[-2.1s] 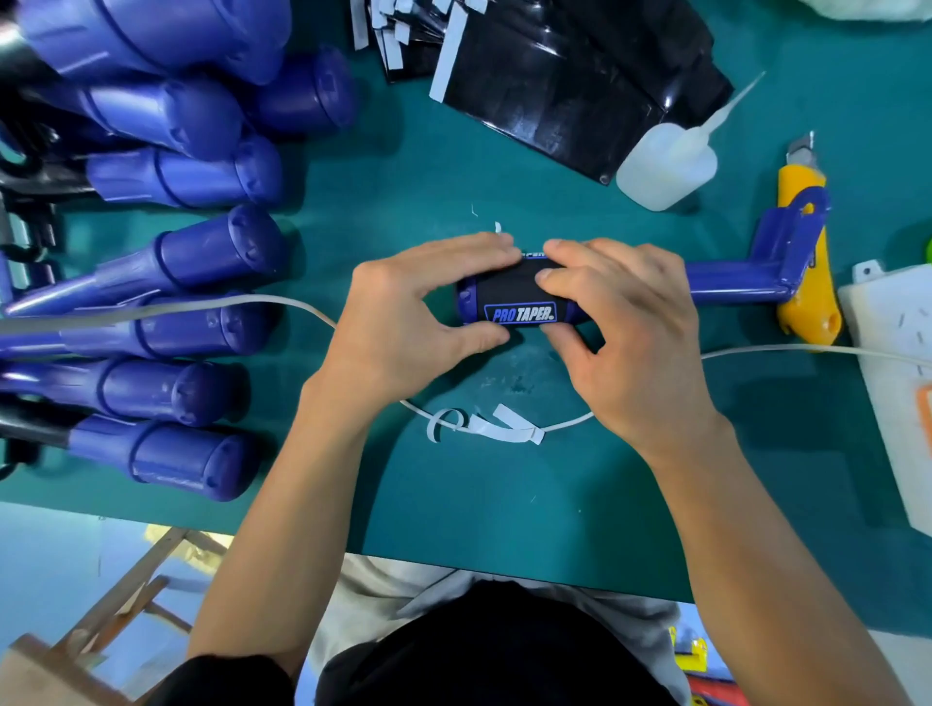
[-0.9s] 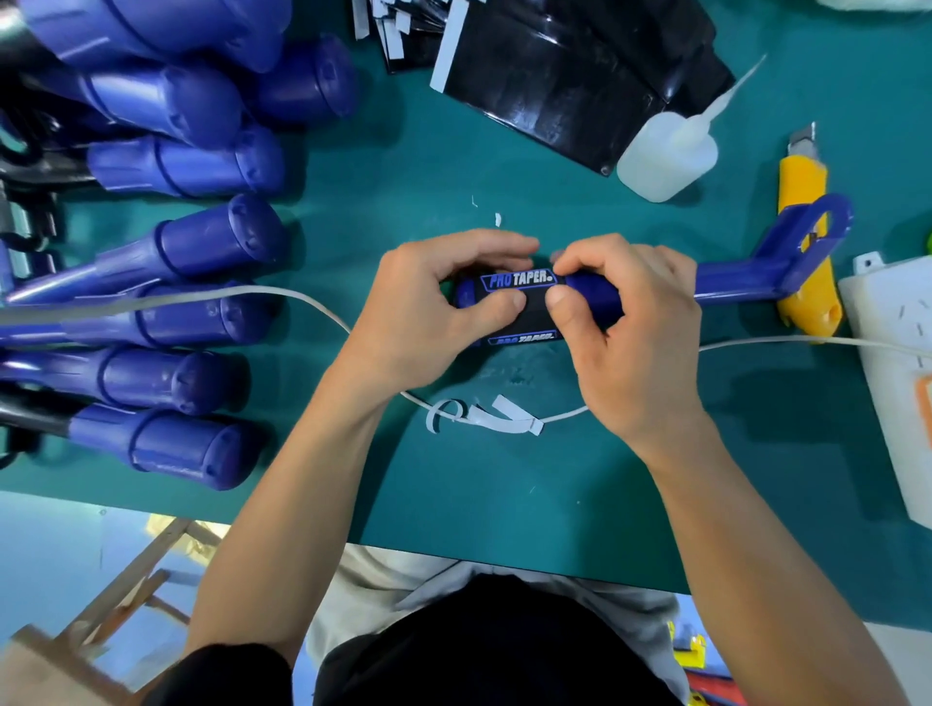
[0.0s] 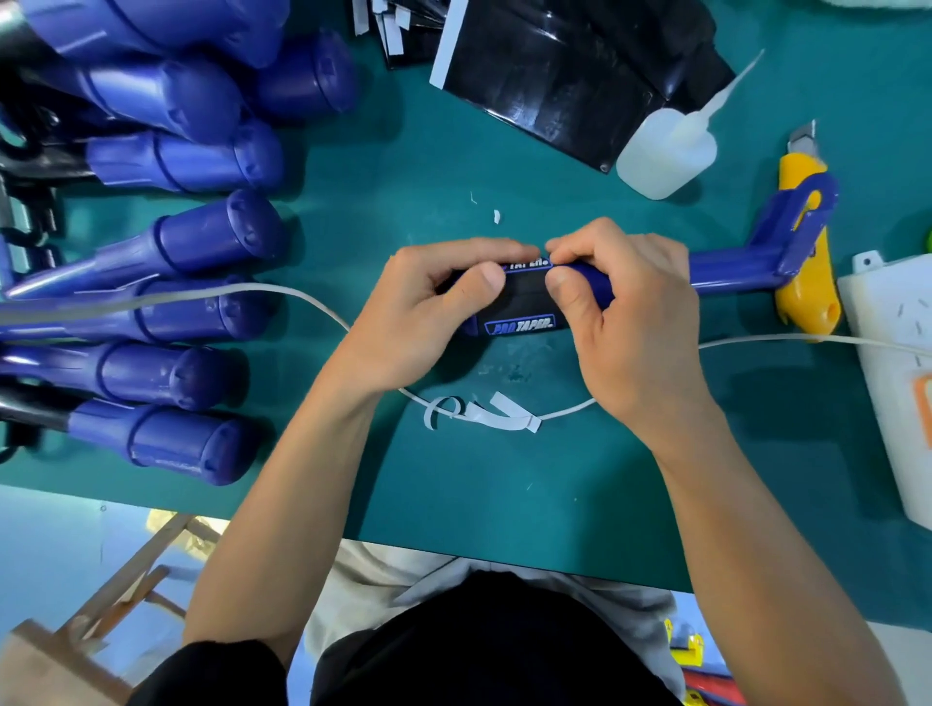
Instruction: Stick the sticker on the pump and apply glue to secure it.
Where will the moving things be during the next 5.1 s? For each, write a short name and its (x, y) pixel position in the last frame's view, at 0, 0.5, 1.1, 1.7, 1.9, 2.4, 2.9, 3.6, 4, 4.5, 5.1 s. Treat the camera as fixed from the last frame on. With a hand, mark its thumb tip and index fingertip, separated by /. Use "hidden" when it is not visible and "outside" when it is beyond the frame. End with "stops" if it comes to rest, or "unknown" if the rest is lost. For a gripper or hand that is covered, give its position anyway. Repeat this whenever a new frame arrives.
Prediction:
blue pump with ProTaper label: (626, 281) (626, 269) (624, 268) (630, 266) (632, 271) (636, 269) stops
translucent glue bottle: (667, 151) (667, 151) (667, 151) (670, 149) (670, 162) (737, 296) (772, 312) (744, 321) stops
left hand: (507, 277)/(526, 254) (504, 324)/(518, 238) (500, 315)/(508, 239) (542, 296)/(532, 242) (553, 294)/(540, 239) (548, 318)/(543, 246) stops
right hand: (564, 261)/(560, 266) (581, 218)/(579, 252) (600, 235)/(566, 225) (654, 186)/(712, 114) (675, 187)/(697, 152) (714, 315)/(737, 270) (735, 313)/(768, 286) (712, 326)/(735, 305) stops

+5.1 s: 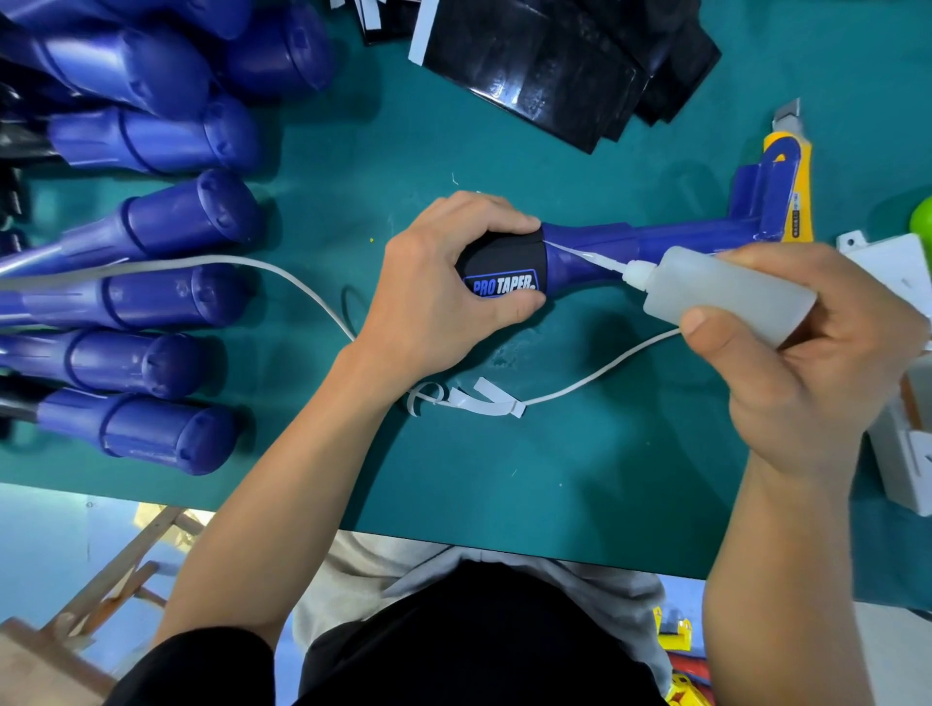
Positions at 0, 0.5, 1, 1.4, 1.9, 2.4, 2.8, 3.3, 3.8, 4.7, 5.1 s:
translucent glue bottle: (725, 297) (744, 292) (782, 251) (655, 117) (642, 141) stops
left hand: (528, 294)/(523, 230) (528, 293)/(522, 228) (531, 303)/(516, 229) (524, 304)/(520, 242) (520, 285)/(520, 235) (530, 266)/(517, 237) (527, 266)/(518, 240) (526, 290)/(525, 222) (469, 232)/(477, 191) (451, 275)/(473, 199) (456, 280)/(457, 172)
right hand: (694, 303)/(716, 277) (710, 294)/(735, 265) (743, 279)/(777, 219) (649, 159)/(667, 116) (669, 227)/(670, 196) (599, 258)/(570, 228) (598, 261)/(569, 235) (601, 263)/(571, 237) (569, 230)/(563, 222) (561, 196)/(565, 220) (578, 169)/(580, 217)

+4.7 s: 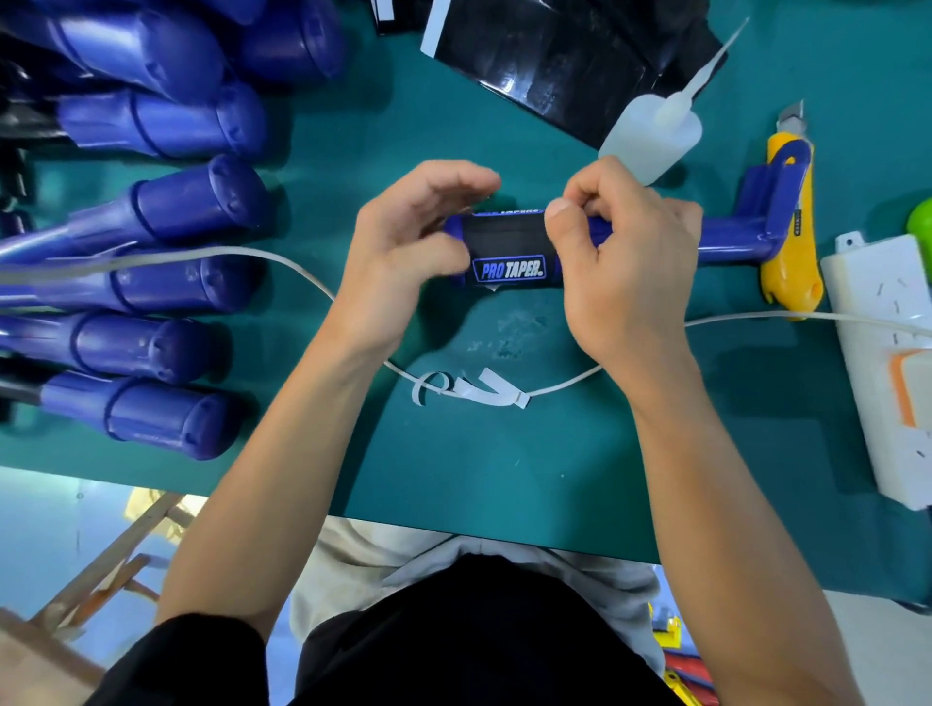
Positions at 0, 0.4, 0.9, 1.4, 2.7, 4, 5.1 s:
blue pump with ProTaper label: (619, 242) (616, 241) (618, 240) (618, 274) (610, 258) outside outside
left hand: (461, 266)/(484, 192) (464, 272)/(468, 166) (471, 262)/(454, 182) (476, 268)/(450, 175) (471, 269)/(468, 197) outside unknown
right hand: (571, 191)/(573, 215) (588, 165)/(589, 213) (527, 231)/(527, 204) (508, 264)/(486, 213) (618, 281)/(605, 228) outside unknown

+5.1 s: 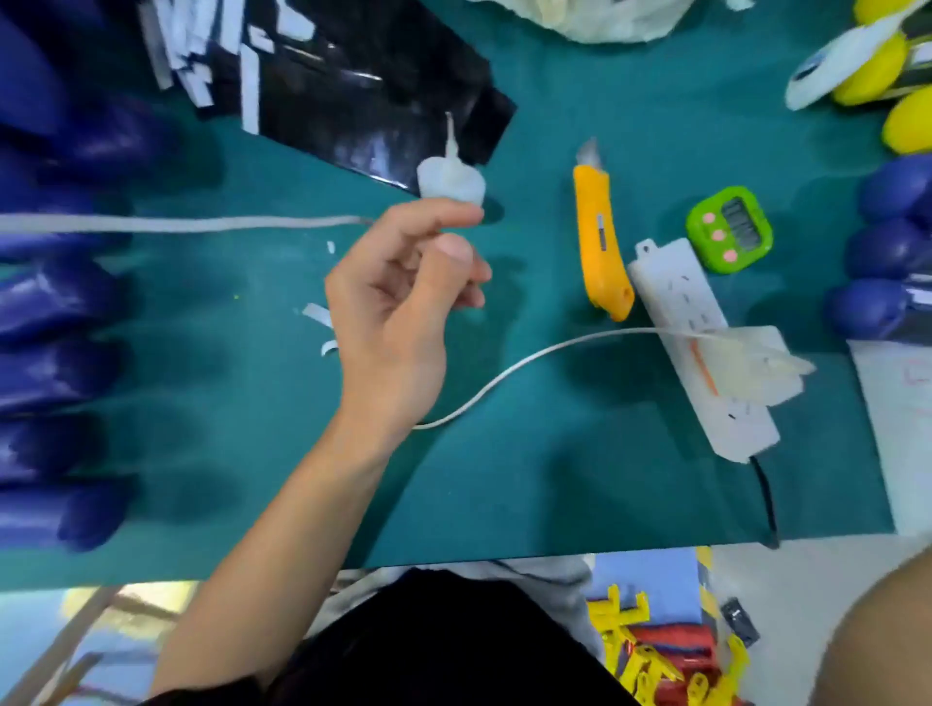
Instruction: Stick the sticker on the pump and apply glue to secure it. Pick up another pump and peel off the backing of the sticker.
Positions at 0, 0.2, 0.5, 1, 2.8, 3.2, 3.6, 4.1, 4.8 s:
black sticker sheet: hidden hidden hidden hidden (473, 359) (429, 349) (424, 404) (415, 403) (421, 393)
white backing strip: hidden hidden hidden hidden (422, 280) (402, 279) hidden hidden hidden

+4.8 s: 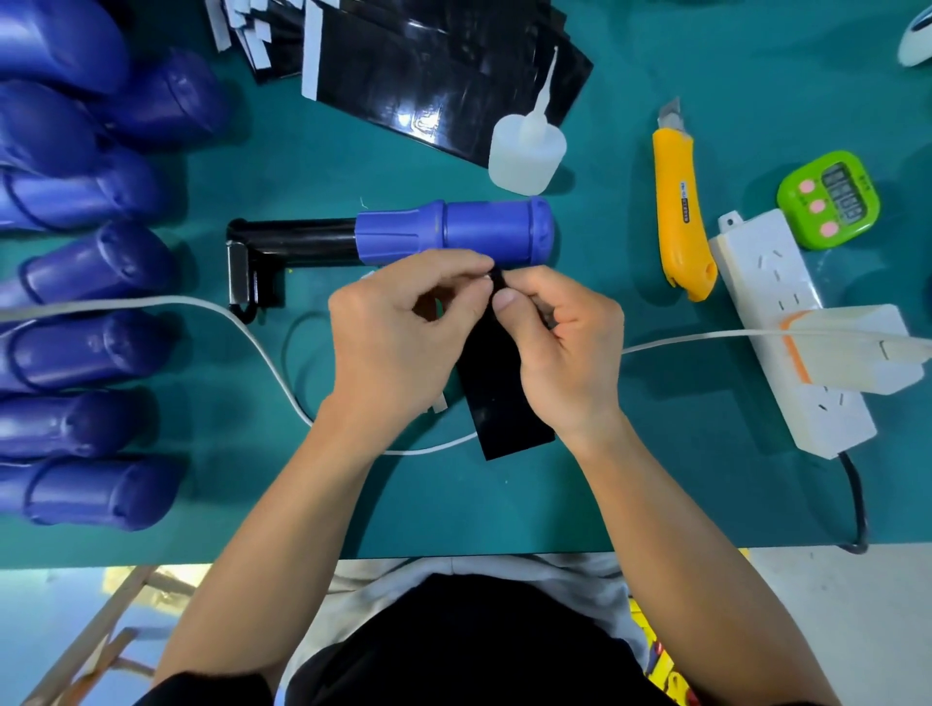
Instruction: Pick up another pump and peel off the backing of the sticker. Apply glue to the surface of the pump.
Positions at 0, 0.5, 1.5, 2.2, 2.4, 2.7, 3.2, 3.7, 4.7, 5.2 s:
translucent glue bottle: (526, 153) (526, 153) (526, 153) (526, 153) (526, 153) (526, 153) (526, 153) (526, 153) (636, 161) (669, 147)
blue pump with black shaft: (389, 237) (389, 237) (389, 237) (389, 237) (389, 237) (389, 237) (389, 237) (389, 237) (375, 211) (376, 218)
black sticker sheet: (498, 371) (503, 369) (501, 367) (493, 375) (497, 377) (496, 370) (570, 320) (578, 327) stops
white backing strip: hidden hidden (483, 272) (479, 275) (477, 276) (475, 277) (344, 252) (393, 313) hidden hidden
left hand: (476, 274)/(487, 264) (479, 279)/(475, 266) (471, 283)/(468, 276) (453, 272)/(457, 284) (457, 286)/(460, 294) (457, 286)/(465, 288) (309, 266)/(331, 268) (366, 307)/(390, 289) (458, 242)/(421, 170) (461, 239)/(429, 164)
right hand: (501, 292)/(484, 295) (501, 292)/(496, 309) (501, 285)/(493, 297) (493, 296)/(489, 309) (496, 294)/(489, 303) (500, 289)/(490, 303) (602, 253)/(589, 253) (626, 238)/(668, 162) (610, 187)/(628, 147) (681, 134)/(636, 147)

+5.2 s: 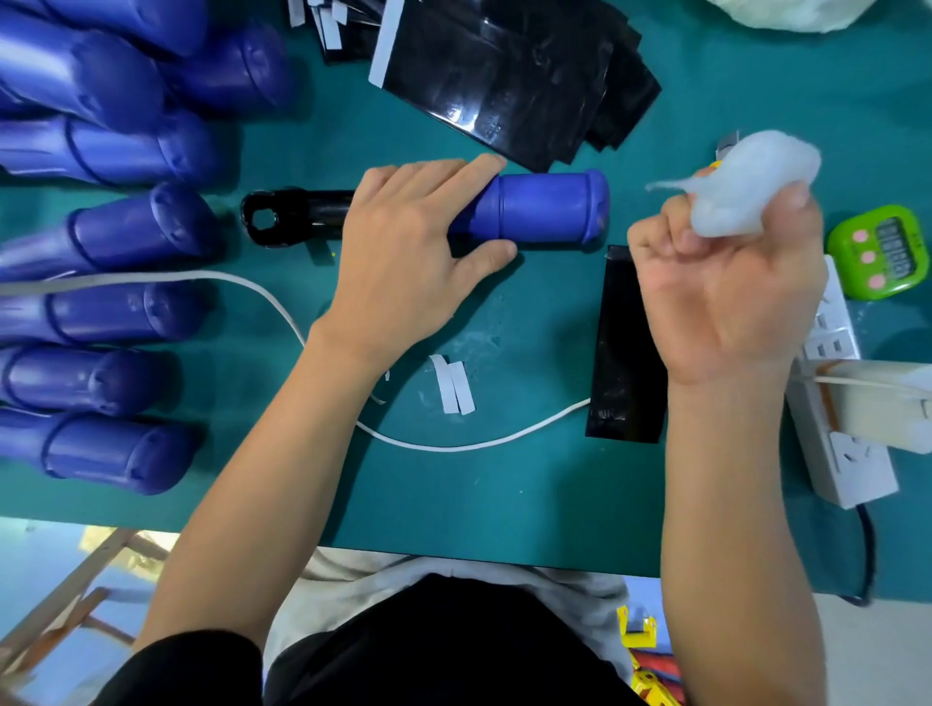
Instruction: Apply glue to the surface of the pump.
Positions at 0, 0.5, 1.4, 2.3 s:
translucent glue bottle: (751, 183) (761, 176) (705, 127) (697, 133)
left hand: (511, 245)/(489, 166) (509, 229)/(474, 178) (508, 233)/(480, 169) (508, 234)/(479, 168)
right hand: (768, 172)/(711, 178) (706, 187)/(696, 190) (640, 123)/(629, 156) (635, 132)/(611, 163)

